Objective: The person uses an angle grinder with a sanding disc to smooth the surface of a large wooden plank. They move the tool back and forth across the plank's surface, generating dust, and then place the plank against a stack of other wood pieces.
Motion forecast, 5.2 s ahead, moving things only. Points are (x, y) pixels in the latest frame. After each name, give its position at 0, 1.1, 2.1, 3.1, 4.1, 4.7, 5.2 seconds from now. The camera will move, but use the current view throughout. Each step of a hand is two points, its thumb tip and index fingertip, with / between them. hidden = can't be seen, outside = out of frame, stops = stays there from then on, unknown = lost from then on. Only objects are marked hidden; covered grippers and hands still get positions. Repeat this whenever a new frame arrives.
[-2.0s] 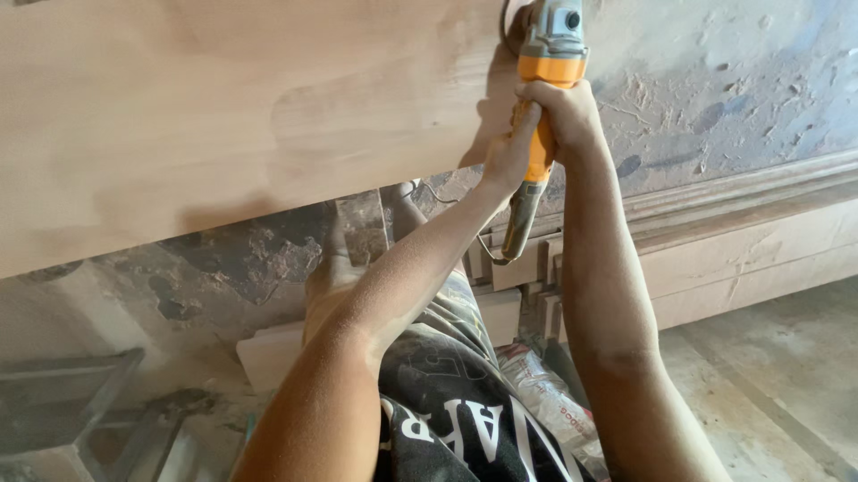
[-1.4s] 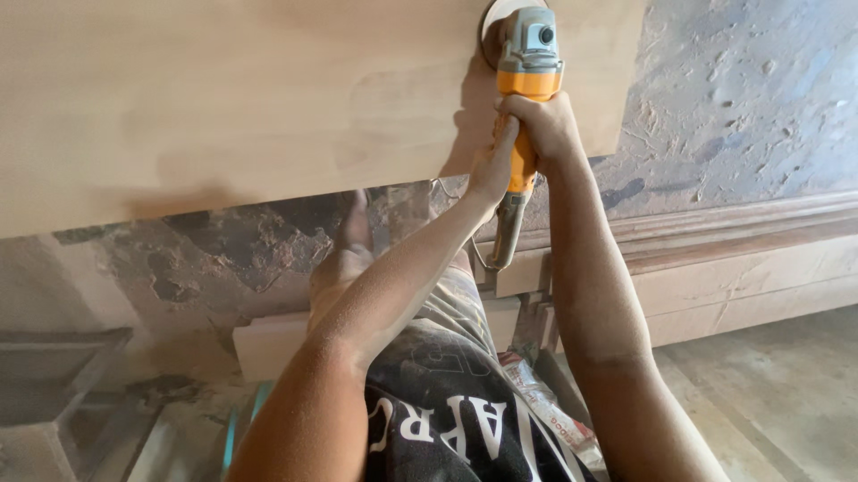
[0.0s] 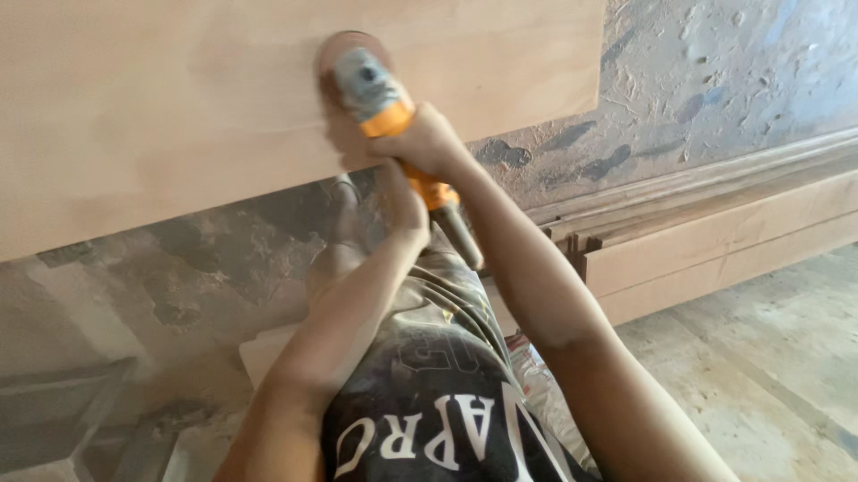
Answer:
orange and grey angle grinder: (395, 134) (494, 115) (431, 105) (466, 103) (526, 76) (454, 84) (361, 91)
left hand: (384, 164)/(398, 154) (484, 132)/(502, 156) (420, 124)/(455, 146) (447, 123)/(457, 117) (513, 91)/(506, 101) (438, 102)/(467, 118) (354, 122)/(383, 114)
right hand: (374, 154)/(391, 138) (470, 120)/(471, 113) (402, 115)/(407, 105) (448, 112)/(453, 104) (508, 72)/(509, 70) (428, 88)/(434, 84) (330, 112)/(341, 99)

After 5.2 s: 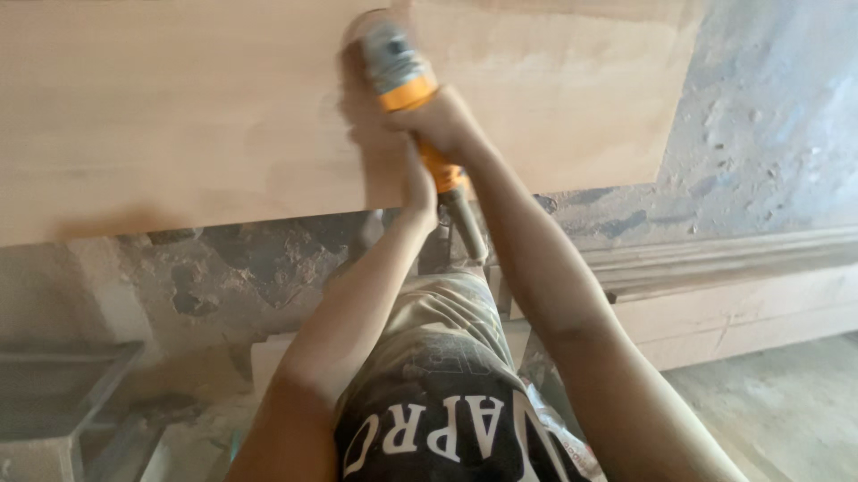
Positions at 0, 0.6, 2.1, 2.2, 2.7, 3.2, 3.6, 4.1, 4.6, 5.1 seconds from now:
orange and grey angle grinder: (417, 111) (458, 117) (605, 95) (598, 97) (551, 91) (478, 80) (412, 74) (389, 100) (481, 126) (474, 103)
left hand: (404, 139)/(429, 136) (437, 139)/(450, 132) (589, 114)/(582, 130) (582, 115)/(579, 136) (536, 109)/(550, 133) (465, 100)/(496, 115) (395, 101)/(430, 102) (374, 128)/(400, 115) (462, 142)/(485, 148) (453, 116)/(473, 117)
right hand: (390, 126)/(399, 115) (444, 126)/(456, 119) (592, 94)/(591, 88) (584, 96)/(584, 91) (533, 93)/(533, 89) (453, 89)/(456, 90) (383, 91)/(393, 81) (366, 117)/(384, 110) (457, 129)/(465, 126) (450, 111)/(457, 105)

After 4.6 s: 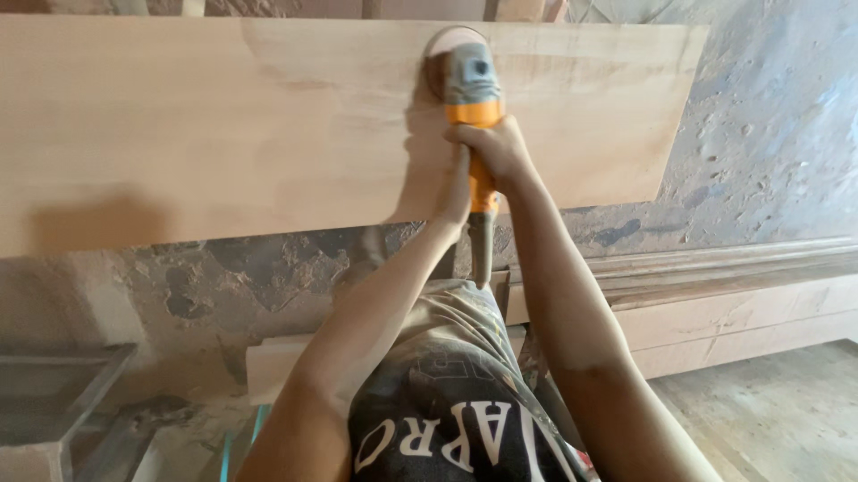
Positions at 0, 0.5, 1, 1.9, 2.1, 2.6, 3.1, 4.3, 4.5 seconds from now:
orange and grey angle grinder: (476, 131) (468, 108) (522, 122) (514, 119) (539, 116) (613, 109) (590, 102) (575, 106) (541, 109)
left hand: (457, 147)/(479, 153) (447, 121)/(468, 122) (502, 134)/(509, 136) (501, 129)/(516, 130) (523, 127)/(533, 131) (598, 118)/(586, 115) (577, 115)/(565, 116) (552, 119)/(547, 119) (525, 122)/(533, 119)
right hand: (451, 135)/(459, 132) (445, 117)/(452, 110) (507, 121)/(509, 119) (500, 124)/(504, 116) (522, 124)/(526, 116) (597, 112)/(594, 104) (578, 102)/(575, 99) (558, 116)/(560, 109) (528, 117)/(528, 108)

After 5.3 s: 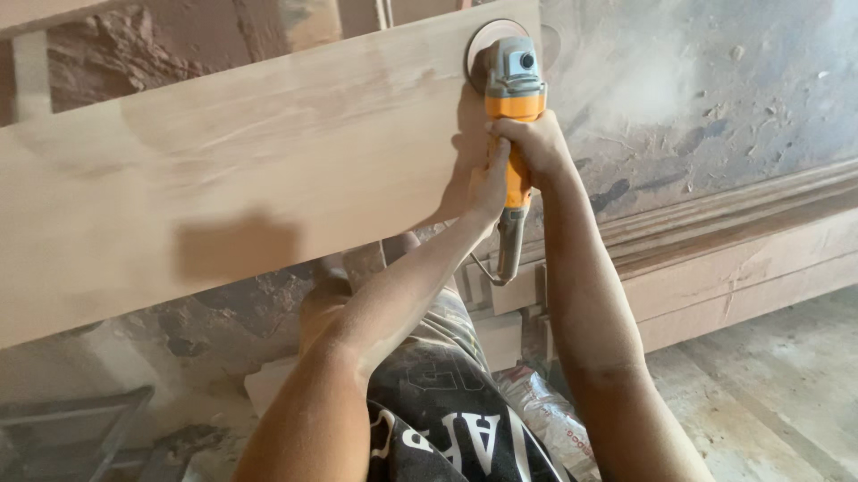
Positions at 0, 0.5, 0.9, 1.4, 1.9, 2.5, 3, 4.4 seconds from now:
orange and grey angle grinder: (515, 126) (457, 126) (392, 126) (428, 157) (524, 123) (520, 106) (452, 104) (410, 101)
left hand: (504, 143)/(515, 159) (443, 143)/(458, 151) (375, 147)/(400, 143) (415, 177)/(432, 169) (509, 139)/(504, 143) (506, 120)/(502, 135) (436, 122)/(455, 132) (398, 118)/(423, 114)
right hand: (494, 126)/(498, 120) (432, 131)/(435, 127) (362, 139)/(375, 127) (409, 168)/(417, 155) (508, 125)/(508, 120) (500, 104)/(503, 102) (430, 113)/(435, 106) (387, 114)/(395, 105)

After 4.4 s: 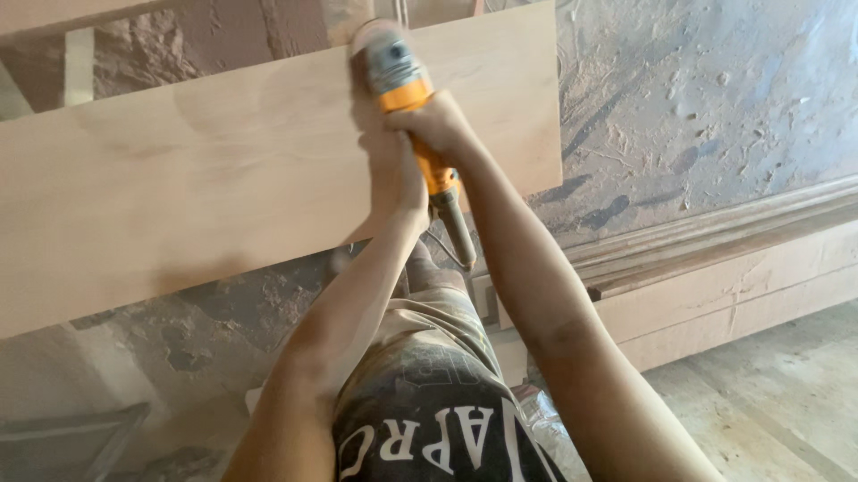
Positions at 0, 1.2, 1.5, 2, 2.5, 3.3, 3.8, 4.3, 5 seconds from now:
orange and grey angle grinder: (412, 114) (456, 147) (408, 152) (288, 165) (467, 131) (450, 130) (392, 134) (299, 165) (519, 129)
left hand: (400, 129)/(423, 126) (446, 162)/(463, 169) (396, 168)/(428, 167) (284, 198)/(314, 185) (452, 143)/(463, 144) (442, 147)/(457, 160) (377, 152)/(410, 158) (301, 191)/(327, 175) (504, 139)/(495, 106)
right hand: (390, 125)/(397, 117) (432, 154)/(435, 152) (379, 164)/(387, 157) (258, 188)/(284, 175) (447, 135)/(448, 129) (424, 133)/(427, 132) (362, 143)/(370, 140) (277, 188)/(295, 166) (501, 131)/(498, 125)

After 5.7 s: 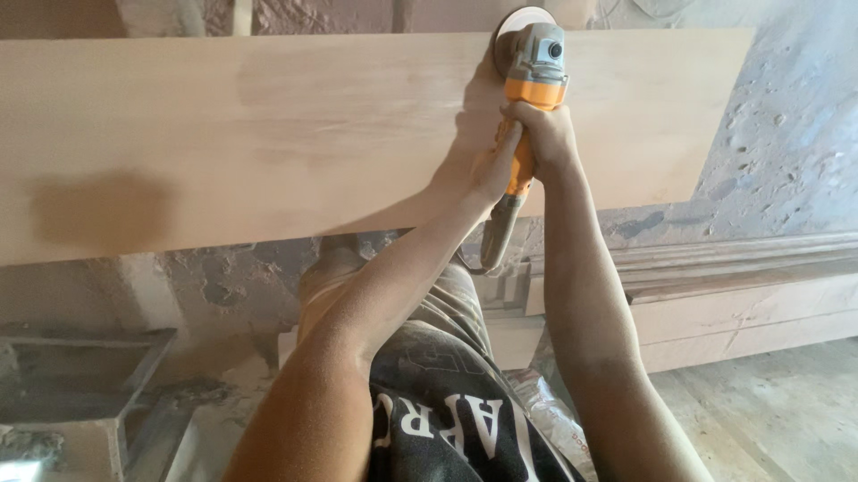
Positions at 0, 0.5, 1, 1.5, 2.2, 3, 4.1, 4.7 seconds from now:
orange and grey angle grinder: (530, 111) (494, 105) (448, 101) (422, 123) (564, 134) (485, 82) (512, 106) (399, 120)
left hand: (515, 126)/(527, 144) (477, 119)/(492, 134) (425, 117)/(447, 122) (404, 147)/(418, 141) (543, 147)/(547, 148) (572, 116)/(559, 114) (494, 124)/(494, 125) (385, 143)/(397, 138)
right hand: (509, 108)/(512, 99) (468, 102)/(471, 99) (421, 104)/(431, 99) (404, 136)/(420, 123) (556, 133)/(555, 128) (470, 96)/(474, 97) (509, 107)/(512, 108) (392, 133)/(408, 119)

